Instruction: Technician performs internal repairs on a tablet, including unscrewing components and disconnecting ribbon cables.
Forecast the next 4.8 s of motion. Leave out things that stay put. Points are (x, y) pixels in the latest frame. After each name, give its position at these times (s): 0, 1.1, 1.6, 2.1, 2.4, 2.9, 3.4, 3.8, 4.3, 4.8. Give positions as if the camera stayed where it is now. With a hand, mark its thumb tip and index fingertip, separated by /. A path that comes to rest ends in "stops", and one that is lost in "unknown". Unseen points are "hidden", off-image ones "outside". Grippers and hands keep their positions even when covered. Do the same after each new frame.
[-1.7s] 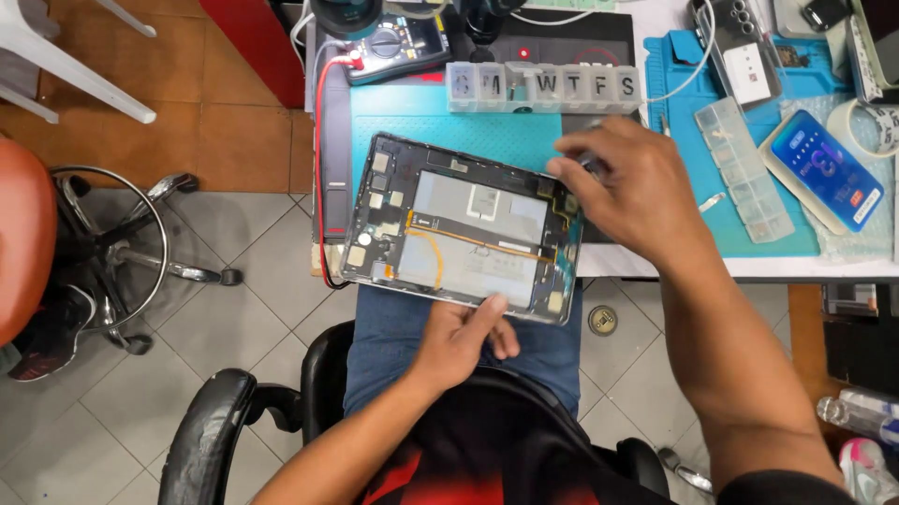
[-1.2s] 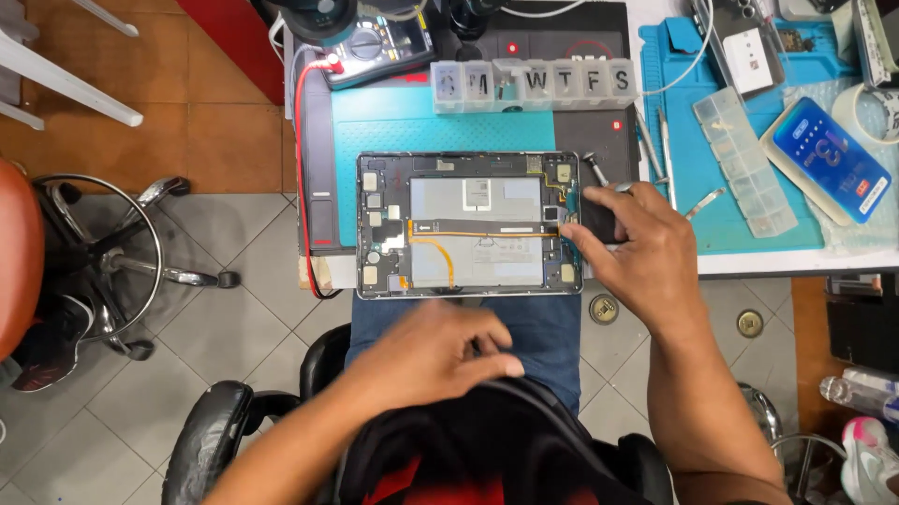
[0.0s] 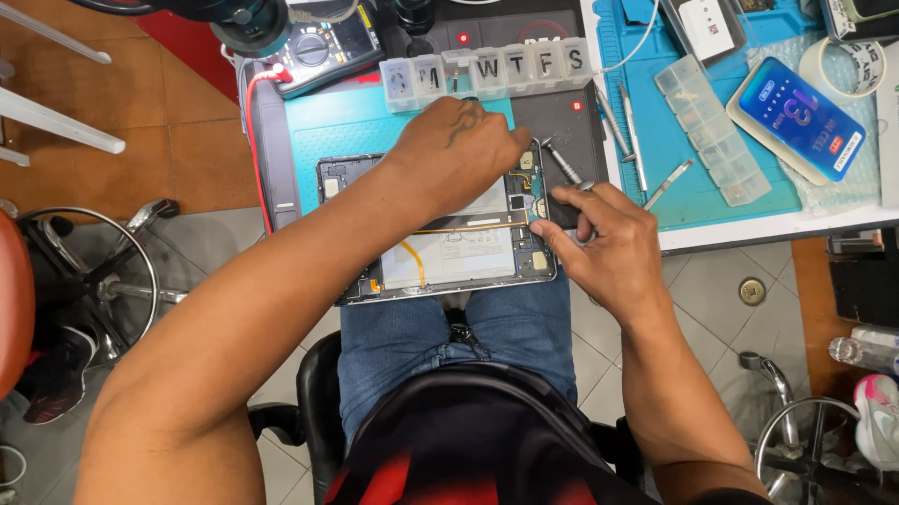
black plastic cover strip: hidden hidden hidden (490, 158) (479, 155) (491, 159) (478, 150) (466, 143) (451, 134) (458, 94)
silver precision screwdriver: (583, 188) (531, 120) (533, 113) hidden hidden hidden hidden hidden (526, 74) (576, 33)
left hand: (479, 142)/(485, 152) (458, 147)/(466, 163) (467, 148)/(479, 163) (449, 149)/(455, 150) (450, 161)/(460, 144) (463, 152)/(474, 139) (464, 148)/(485, 141) (476, 159)/(526, 115) (439, 180)/(445, 126) (416, 159)/(418, 140)
right hand: (539, 220)/(557, 192) (548, 135)/(563, 147) (534, 139)/(535, 137) (509, 144)/(506, 159) (496, 153)/(516, 160) (493, 156)/(531, 169) (494, 161)/(530, 168) (504, 155)/(520, 151) (488, 112)/(496, 101) (505, 98)/(520, 58)

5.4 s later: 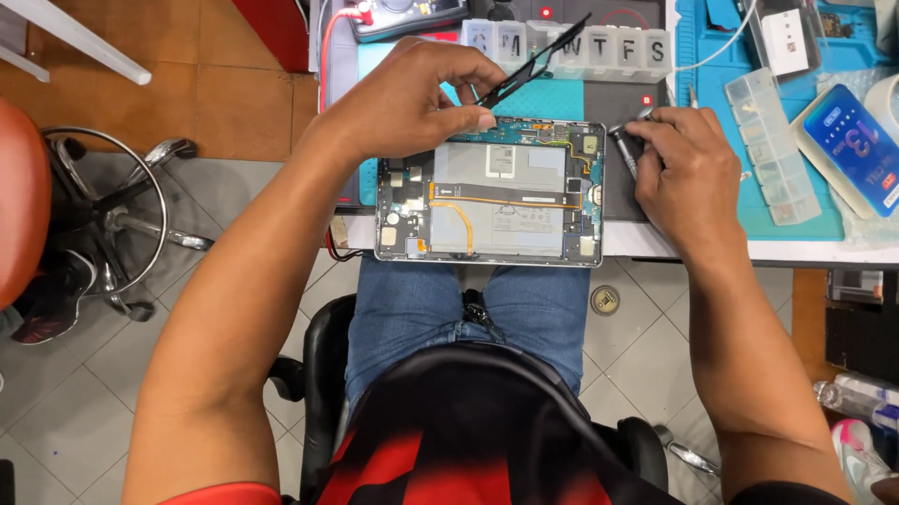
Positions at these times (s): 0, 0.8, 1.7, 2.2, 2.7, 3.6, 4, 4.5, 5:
black plastic cover strip: (534, 65) (518, 131) (502, 127) stops
tablet display panel: hidden hidden hidden hidden hidden (838, 147) (717, 132) (502, 127) (476, 132)
silver precision screwdriver: (641, 121) (674, 131) stops
left hand: (492, 121)/(499, 99) (504, 154)/(520, 108) (435, 314)/(432, 293) (426, 290)/(425, 285) (428, 301)/(425, 283) (519, 264)/(501, 171) (645, 141)/outside (431, 121)/(406, 110) (363, 121)/(342, 114)
right hand: (661, 146)/(631, 126) (719, 135)/(728, 116) unknown

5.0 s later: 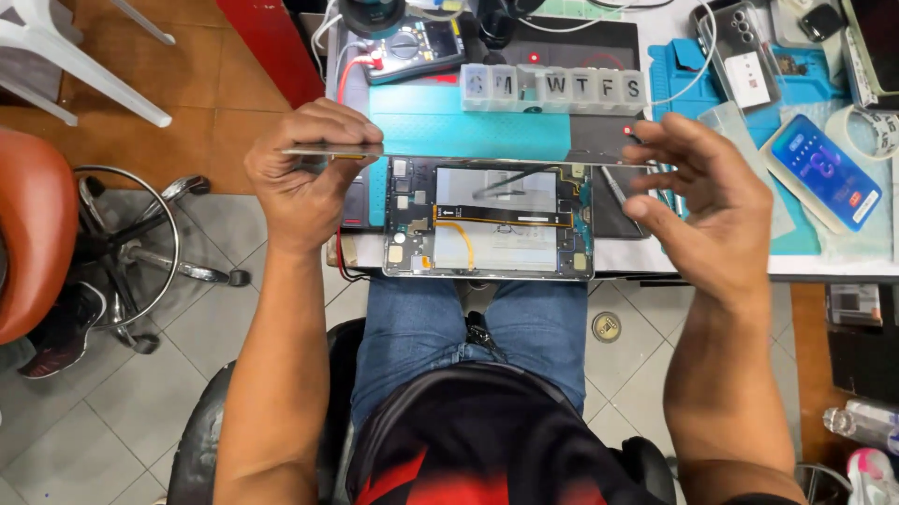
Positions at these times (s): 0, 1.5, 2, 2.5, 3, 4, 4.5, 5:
opened tablet chassis: (489, 219) (489, 219) (489, 219) (489, 219) (489, 219) (499, 218) (457, 256) (457, 256)
tablet display panel: (471, 156) (667, 128) (677, 158) (678, 95) (669, 95) (728, 216) (524, 181) (484, 142)
left hand: (374, 148)/(357, 142) (460, 275)/(488, 109) (515, 299)/(557, 140) (472, 238)/(549, 152) (408, 137)/(435, 109) (400, 274)/(394, 258) (420, 186)/(437, 121) (411, 137)/(396, 131)
right hand: (630, 205)/(671, 118) (727, 75)/(724, 62) (746, 73)/(715, 72) (665, 102)/(694, 60) (783, 97)/(807, 31) (693, 215)/(753, 211) (471, 198)/(428, 190) (820, 203)/(775, 180)

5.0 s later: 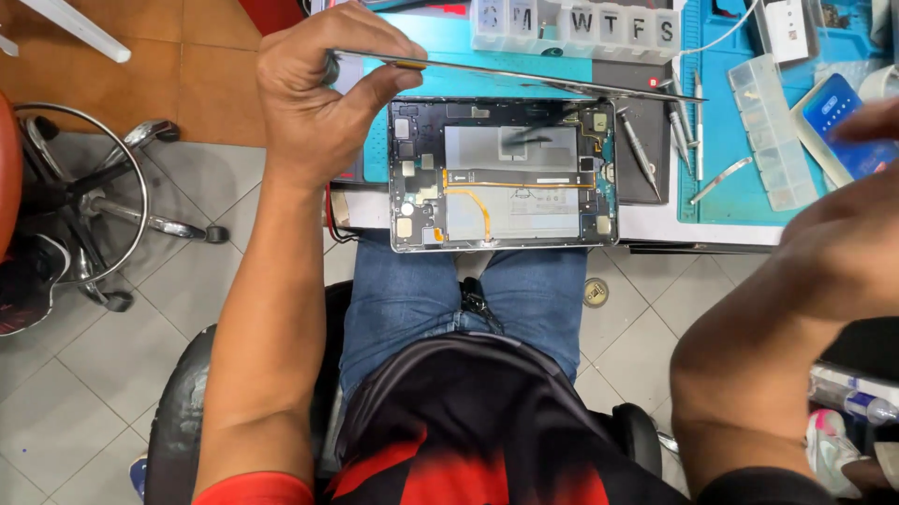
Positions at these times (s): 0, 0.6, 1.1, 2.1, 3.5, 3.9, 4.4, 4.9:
tablet display panel: (513, 76) (486, 50) (495, 63) (480, 48) (473, 22) (443, 26) (430, 19) (453, 23)
left hand: (423, 65)/(404, 56) (386, 50)/(363, 41) (395, 51)/(368, 56) (387, 51)/(354, 44) (363, 44)/(339, 33) (356, 34)/(332, 39) (355, 35)/(319, 16) (362, 42)/(329, 31)
right hand: (897, 166)/(842, 138) (581, 165)/(594, 146) (595, 171)/(604, 150) (633, 157)/(638, 143) (619, 156)/(627, 153) (562, 216)/(580, 174) (591, 233)/(628, 179) (584, 221)/(618, 174)

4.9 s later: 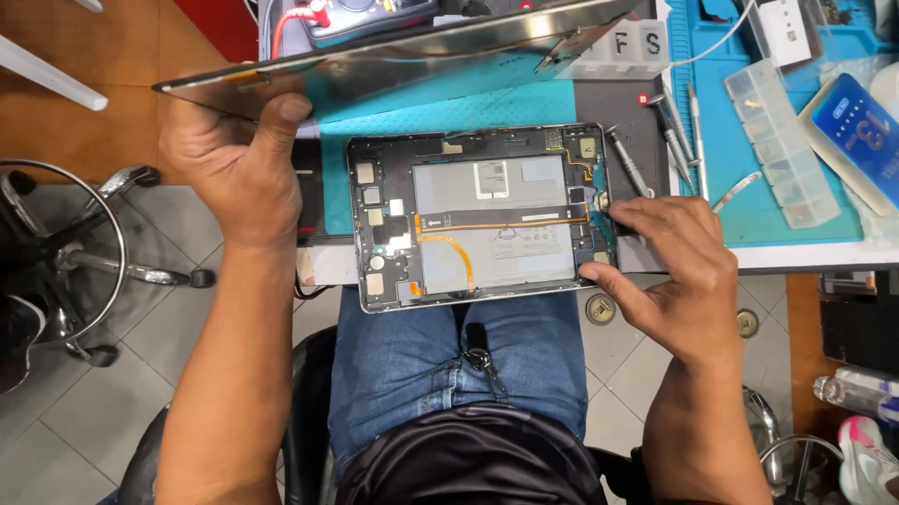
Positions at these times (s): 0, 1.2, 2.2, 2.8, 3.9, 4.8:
tablet display panel: (407, 63) (423, 69) (409, 72) (416, 68) (404, 76) (422, 79)
left hand: (301, 93)/(263, 84) (314, 100)/(281, 87) (303, 91)/(273, 91) (308, 92)/(276, 89) (305, 98)/(277, 93) (305, 98)/(271, 102)
right hand: (580, 267)/(614, 213) (543, 153)/(535, 134) (565, 152)/(555, 136) (581, 139)/(566, 126) (576, 138)/(574, 146) (540, 146)/(568, 144)

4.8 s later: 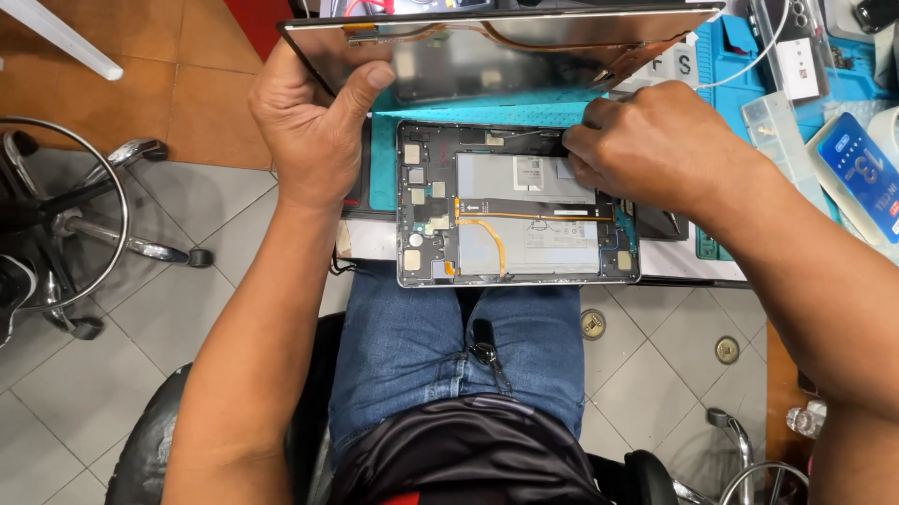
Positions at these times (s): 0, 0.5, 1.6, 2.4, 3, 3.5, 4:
tablet display panel: (499, 59) (483, 64) (489, 50) (502, 53) (511, 55) (505, 61) (474, 58)
left hand: (389, 64)/(354, 65) (388, 64)/(354, 59) (375, 61)/(342, 55) (395, 77)/(342, 17) (398, 74)/(338, 7) (399, 72)/(346, 29) (401, 69)/(337, 32)
right hand: (577, 143)/(603, 144) (578, 153)/(599, 145) (578, 148)/(591, 142) (586, 151)/(580, 134) (588, 146)/(588, 137) (595, 144)/(596, 138) (599, 133)/(587, 122)

